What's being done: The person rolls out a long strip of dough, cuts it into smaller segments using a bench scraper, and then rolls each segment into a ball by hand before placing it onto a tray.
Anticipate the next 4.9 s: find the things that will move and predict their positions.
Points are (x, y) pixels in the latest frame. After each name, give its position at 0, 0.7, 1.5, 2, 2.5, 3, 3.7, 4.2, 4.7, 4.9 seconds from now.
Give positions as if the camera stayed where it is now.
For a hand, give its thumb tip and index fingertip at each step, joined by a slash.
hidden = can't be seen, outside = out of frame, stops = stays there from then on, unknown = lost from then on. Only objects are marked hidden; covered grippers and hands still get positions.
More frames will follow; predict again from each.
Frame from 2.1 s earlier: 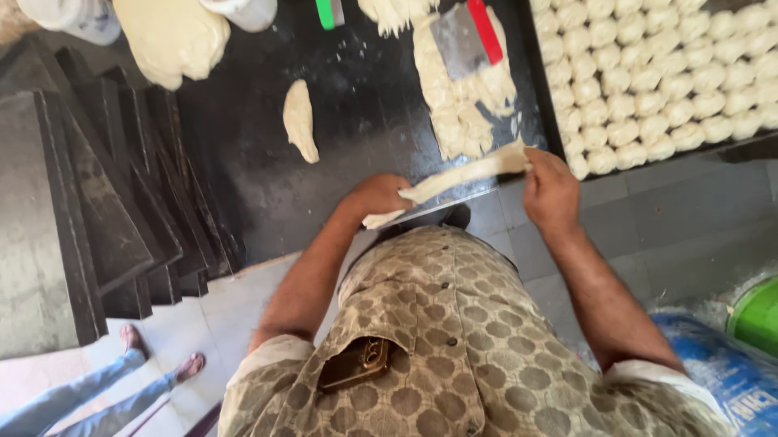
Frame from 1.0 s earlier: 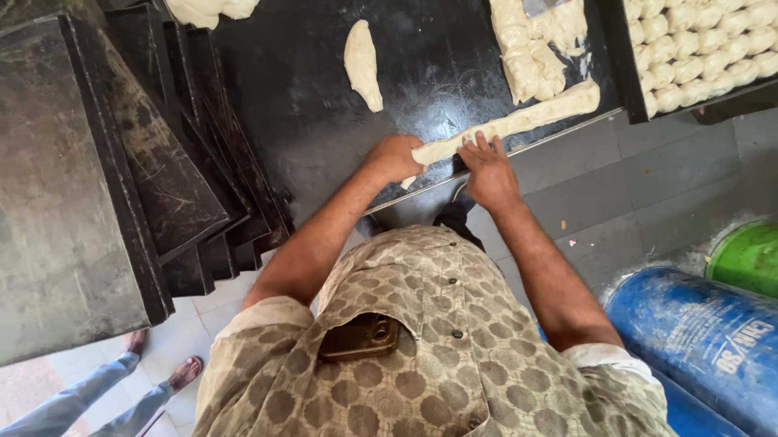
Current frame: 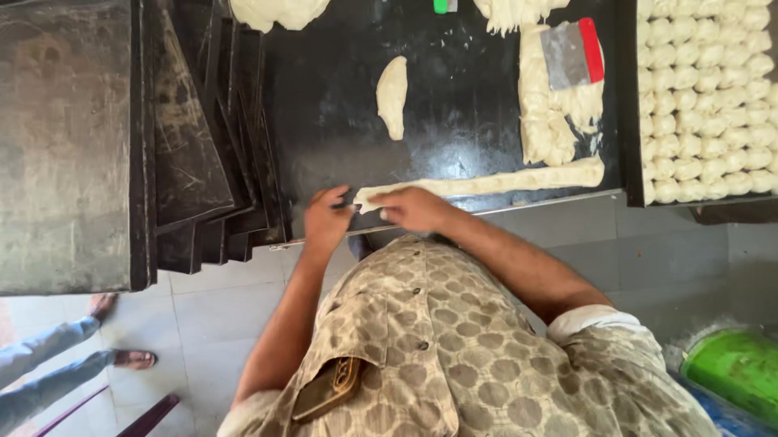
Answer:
long dough strip: (483, 185) (459, 177) (459, 177) hidden hidden hidden hidden hidden hidden hidden
red-handled bench scraper: (571, 53) (529, 41) (452, 169) (487, 157) (497, 158) (519, 161) (412, 89) stops
small dough piece: hidden hidden (342, 169) (342, 169) (342, 169) (340, 173) (338, 179) (407, 181) (432, 175) (431, 172)
left hand: (351, 207)/(345, 188) (334, 201)/(327, 192) (347, 196)/(343, 186) (344, 188)/(340, 178) (344, 182)/(339, 174) (304, 197)/(283, 184) (333, 196)/(323, 201) (388, 188)/(373, 179) (414, 177)/(405, 166) (424, 176)/(417, 165)
right hand: (388, 216)/(373, 202) (536, 55)/(544, 31) (463, 171)/(470, 147) (491, 158)/(494, 142) (504, 152)/(511, 133) (530, 138)/(545, 119) (528, 139)/(525, 132) (481, 143)/(478, 142) (487, 172)/(484, 173) (481, 171)/(470, 166)

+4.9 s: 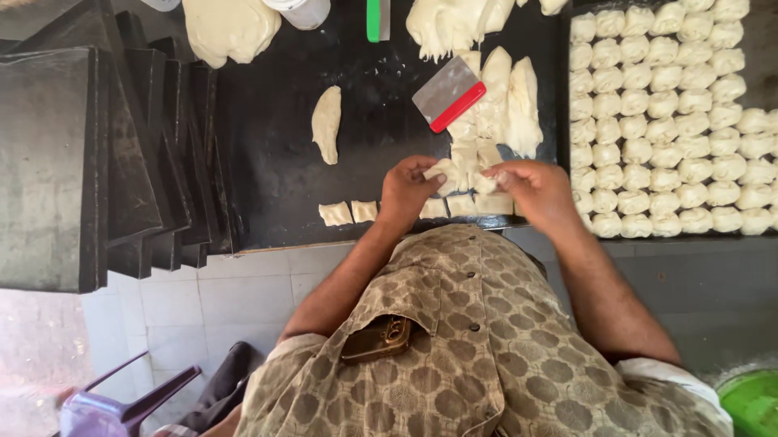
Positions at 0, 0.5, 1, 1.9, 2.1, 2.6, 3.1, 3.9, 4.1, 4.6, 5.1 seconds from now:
small dough piece: (442, 175) (449, 186) (465, 180) (444, 185) (455, 182) (472, 174) (568, 166) outside (754, 102) stops
small dough piece: (336, 214) (336, 214) (336, 214) (336, 214) (336, 214) (336, 214) (336, 214) (336, 214) (341, 209) (417, 185) (431, 195)
left hand: (444, 180)/(438, 169) (451, 192)/(448, 178) (465, 193)/(467, 170) (453, 194)/(449, 155) (453, 194)/(450, 149) (462, 179)/(470, 164) (465, 184)/(474, 171) (370, 196)/(357, 190) (358, 209)/(335, 192) (416, 184)/(409, 178) (438, 197)/(436, 183)
right hand: (499, 176)/(489, 172) (459, 185)/(462, 174) (459, 184)/(462, 153) (575, 135)/(542, 144) (489, 165)/(489, 170) (476, 201)/(472, 184) (566, 176)/(582, 155) outside (680, 157)/(673, 158) (506, 153)/(505, 145) (508, 159)/(506, 157)

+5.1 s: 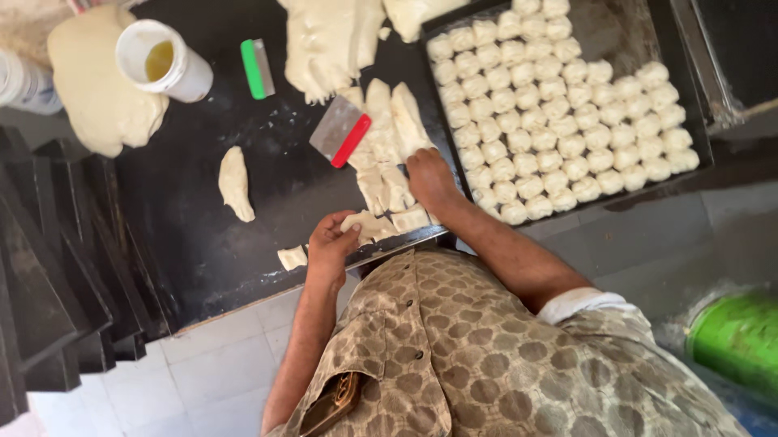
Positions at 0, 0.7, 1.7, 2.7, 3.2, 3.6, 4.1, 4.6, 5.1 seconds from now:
small dough piece: (362, 225) (385, 211) (385, 203) (492, 140) (611, 61) stops
small dough piece: (292, 257) (292, 257) (292, 257) (292, 257) (292, 257) (322, 247) (335, 221) (360, 219) (376, 208)
left hand: (357, 227)/(353, 214) (369, 220)/(369, 203) (384, 218)/(373, 196) (365, 211)/(368, 199) (349, 229)/(349, 224) (333, 249)/(309, 237) (334, 229)/(332, 215) (355, 222)/(347, 209) (368, 215)/(367, 202)
right hand: (415, 172)/(412, 170) (380, 216)/(382, 192) (391, 204)/(392, 194) (504, 147)/(518, 119) (659, 36)/(662, 38) (556, 134)/(556, 139) (411, 160)/(405, 152) (411, 154)/(407, 151) (381, 216)/(375, 194)

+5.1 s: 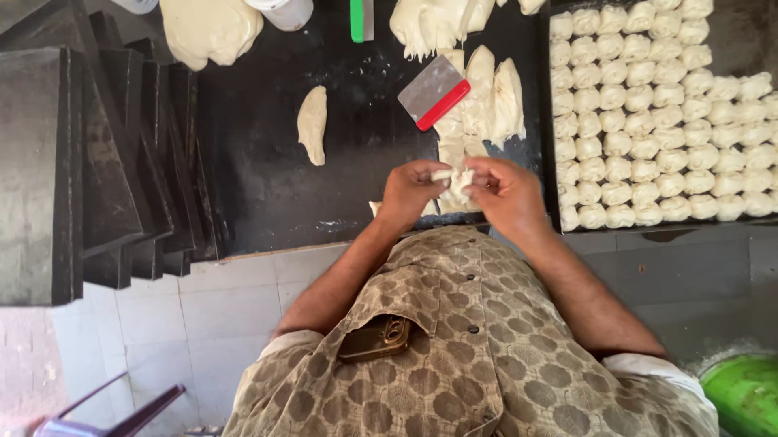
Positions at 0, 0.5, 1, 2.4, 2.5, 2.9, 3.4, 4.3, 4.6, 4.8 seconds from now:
small dough piece: (450, 180) (443, 177) (451, 179) hidden hidden (760, 87) stops
small dough piece: (376, 209) (376, 209) (376, 209) hidden hidden (389, 211) (414, 184) (415, 179) (428, 187) (437, 191)
left hand: (445, 185)/(447, 171) (445, 186)/(450, 165) (458, 189)/(455, 155) (432, 187)/(432, 182) (428, 188)/(428, 184) (392, 216)/(374, 200) (406, 184)/(404, 172) (418, 185)/(412, 168) (424, 192)/(427, 173) (435, 199)/(431, 169)
right hand: (466, 188)/(467, 165) (451, 203)/(454, 187) (472, 181)/(469, 170) unknown

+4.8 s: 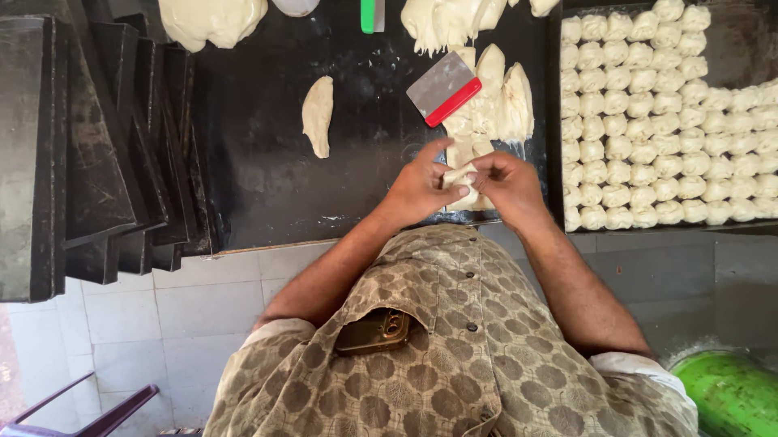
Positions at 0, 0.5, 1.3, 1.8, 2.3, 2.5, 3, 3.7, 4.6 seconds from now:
small dough piece: (459, 181) (462, 171) (438, 177) (444, 176) (460, 161) (470, 173) (727, 110) (731, 76) (731, 76)
small dough piece: (426, 203) (426, 203) (426, 203) (426, 203) (426, 203) (426, 203) (426, 203) (391, 200) (447, 174)
left hand: (458, 189)/(456, 158) (457, 180)/(466, 160) (444, 173)/(444, 170) (441, 186)/(442, 156) (448, 174)/(455, 155) (447, 176)/(456, 163) (447, 205)/(435, 187) (396, 202)/(397, 186) (450, 175)/(449, 161)
right hand: (469, 176)/(470, 161) (473, 172)/(476, 148) (569, 229)/(543, 230) (459, 169)/(464, 165) (463, 179)/(465, 163) (474, 183)/(479, 156) (728, 118)/(760, 104) (723, 106)/(716, 117) (521, 124)/(524, 121)

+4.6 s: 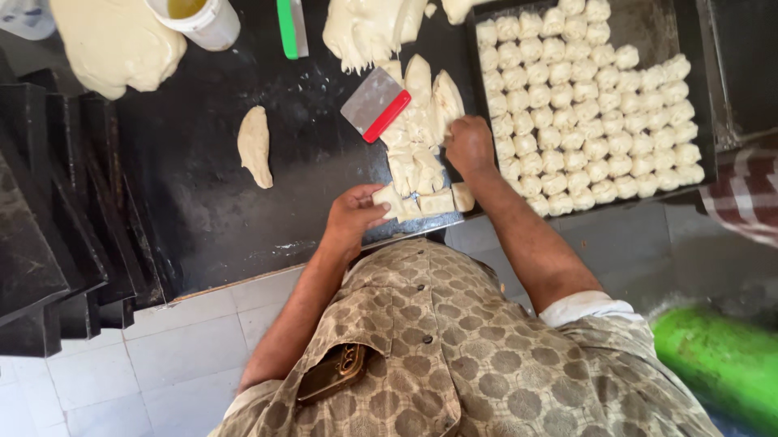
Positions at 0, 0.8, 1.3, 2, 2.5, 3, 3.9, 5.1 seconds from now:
small dough piece: (388, 200) (402, 195) (402, 194) (389, 201) (405, 191) (412, 190) (668, 65) (668, 65)
small dough piece: (408, 210) (408, 210) (408, 210) (408, 210) (408, 210) (408, 210) (408, 210) (359, 200)
left hand: (386, 205)/(385, 189) (394, 205)/(393, 187) (390, 210)/(398, 190) (390, 197)/(386, 198) (409, 204)/(408, 180) (407, 199)/(415, 183) (372, 204)/(374, 198) (360, 201)/(357, 194)
right hand: (452, 138)/(454, 135) (404, 199)/(405, 178) (401, 213)/(398, 202) (416, 220)/(418, 220) (422, 193)/(422, 186) (421, 205)/(421, 190) (720, 73)/(719, 69) (449, 142)/(447, 133)

